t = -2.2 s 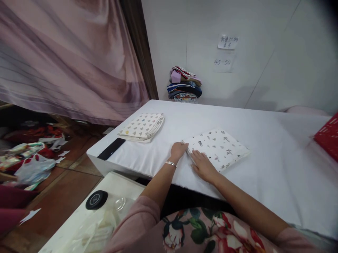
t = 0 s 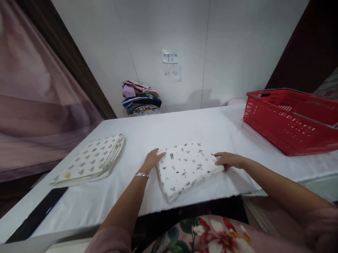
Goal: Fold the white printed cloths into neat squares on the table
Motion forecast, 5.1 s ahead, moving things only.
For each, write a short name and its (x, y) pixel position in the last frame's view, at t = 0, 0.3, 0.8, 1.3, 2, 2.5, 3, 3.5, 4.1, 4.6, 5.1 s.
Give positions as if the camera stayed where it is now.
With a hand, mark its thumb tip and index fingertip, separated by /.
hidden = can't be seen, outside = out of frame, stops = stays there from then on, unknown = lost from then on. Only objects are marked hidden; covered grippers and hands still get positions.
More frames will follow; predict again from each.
white cloth with small mixed doodle print: (187, 167) (187, 167) (189, 168) (178, 139) (182, 157) (183, 159) (184, 163) (184, 162) (184, 162) (180, 160) (180, 160)
left hand: (165, 153)/(159, 149) (163, 153)/(161, 153) (163, 155)/(162, 151) (155, 131)/(155, 125) (161, 180)/(168, 171) (165, 165)/(165, 160) (163, 149)/(161, 145) (160, 145)/(160, 144) (161, 144)/(160, 142) (173, 150)/(171, 144) (173, 150)/(170, 144)
right hand: (215, 163)/(213, 156) (205, 148)/(207, 140) (195, 145)/(188, 142) (199, 123)/(196, 121) (209, 165)/(200, 164) (197, 166)/(192, 158) (190, 146)/(187, 142) (190, 141)/(190, 139) (191, 140)/(193, 141) (180, 150)/(179, 143) (178, 151)/(178, 143)

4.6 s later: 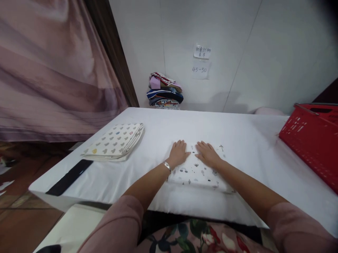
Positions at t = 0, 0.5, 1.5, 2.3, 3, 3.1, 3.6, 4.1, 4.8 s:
left hand: (190, 151)/(188, 144) (189, 151)/(186, 143) (187, 148)/(185, 143) (177, 166)/(171, 162) (172, 178)/(168, 176) (172, 178)/(169, 176) (169, 175)/(170, 176) (172, 171)/(170, 175) (169, 169)/(171, 173)
right hand: (197, 153)/(197, 145) (194, 153)/(195, 145) (195, 157)/(196, 148) (181, 153)/(182, 145) (177, 144)/(177, 139) (176, 144)/(177, 140) (177, 142)/(177, 142) (177, 143)/(176, 139) (174, 150)/(174, 143)

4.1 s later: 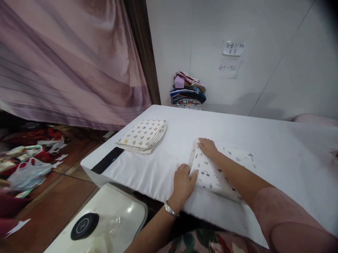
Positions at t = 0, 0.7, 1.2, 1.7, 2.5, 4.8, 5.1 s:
white cloth with small mixed doodle print: (221, 170) (221, 170) (221, 170) (221, 170) (221, 170) (248, 184) (248, 184)
left hand: (194, 171)/(192, 175) (191, 169)/(192, 174) (200, 166)/(196, 158) (209, 163)/(200, 152) (210, 155)/(202, 145) (215, 160)/(210, 154) (215, 161)/(215, 155)
right hand: (199, 143)/(198, 139) (196, 150)/(196, 143) (193, 152)/(193, 145) (230, 157)/(229, 148) (245, 152)/(245, 148) (282, 162)/(268, 145) (289, 167)/(274, 153)

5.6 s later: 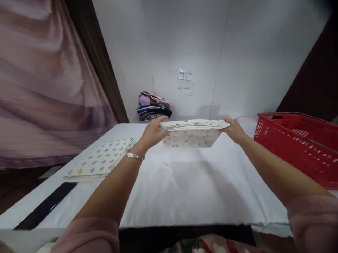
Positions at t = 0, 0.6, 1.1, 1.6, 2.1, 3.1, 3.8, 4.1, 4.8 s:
white cloth with small mixed doodle print: (193, 132) (186, 159) (186, 158) (186, 159) (185, 159) (186, 160) stops
left hand: (166, 131)/(167, 118) (170, 178)/(171, 172) (172, 175)/(173, 172) (173, 174)/(175, 174) (180, 172)/(181, 172) (176, 176)/(177, 176) (158, 176)/(160, 173) (164, 177)/(169, 173) (163, 174)/(167, 174)
right hand: (217, 129)/(218, 123) (215, 170)/(207, 165) (210, 161)/(212, 166) (211, 166)/(211, 162) (202, 168)/(199, 169) (206, 171)/(201, 171) (210, 174)/(206, 168) (212, 173)/(208, 168) (213, 171)/(208, 168)

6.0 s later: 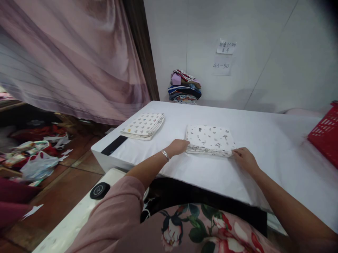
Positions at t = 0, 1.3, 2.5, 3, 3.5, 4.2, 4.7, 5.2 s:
white cloth with small mixed doodle print: (210, 140) (209, 139) (208, 139) (208, 139) (209, 140) (211, 149) (211, 149) (215, 148)
left hand: (187, 147)/(187, 147) (190, 144)/(188, 148) (197, 140)/(194, 135) (195, 136)/(191, 131) (191, 132)/(186, 131) (199, 135)/(197, 128) (193, 133)/(190, 130) (194, 138)/(191, 138)
right hand: (233, 151)/(231, 152) (232, 148)/(230, 149) (216, 139)/(218, 135) (222, 135)/(223, 133) (228, 141)/(230, 143) (221, 138)/(223, 131) (222, 140)/(224, 136) (232, 140)/(237, 134)

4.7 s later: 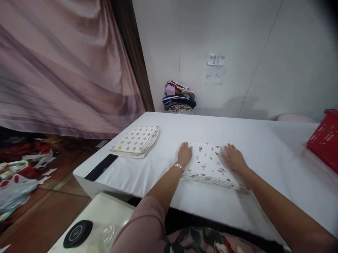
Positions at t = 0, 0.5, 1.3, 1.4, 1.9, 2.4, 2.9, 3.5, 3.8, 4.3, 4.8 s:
white cloth with small mixed doodle print: (212, 164) (217, 163) (223, 162) stops
left hand: (192, 148)/(189, 144) (193, 153)/(190, 153) (191, 151)/(194, 145) (191, 151)/(195, 146) (190, 149)/(194, 147) (191, 150)/(197, 147) (189, 151)/(196, 147) (192, 153)/(197, 154) (192, 156)/(200, 154) (194, 156)/(200, 157) (196, 156)/(199, 158)
right hand: (223, 154)/(225, 149) (234, 153)/(237, 146) (202, 176)/(201, 164) (202, 178)/(202, 166) (206, 185)/(202, 174) (208, 185)/(202, 174) (205, 186)/(200, 176) (209, 187)/(201, 177) (207, 188)/(200, 178) (205, 175)/(204, 173) (204, 173)/(205, 176)

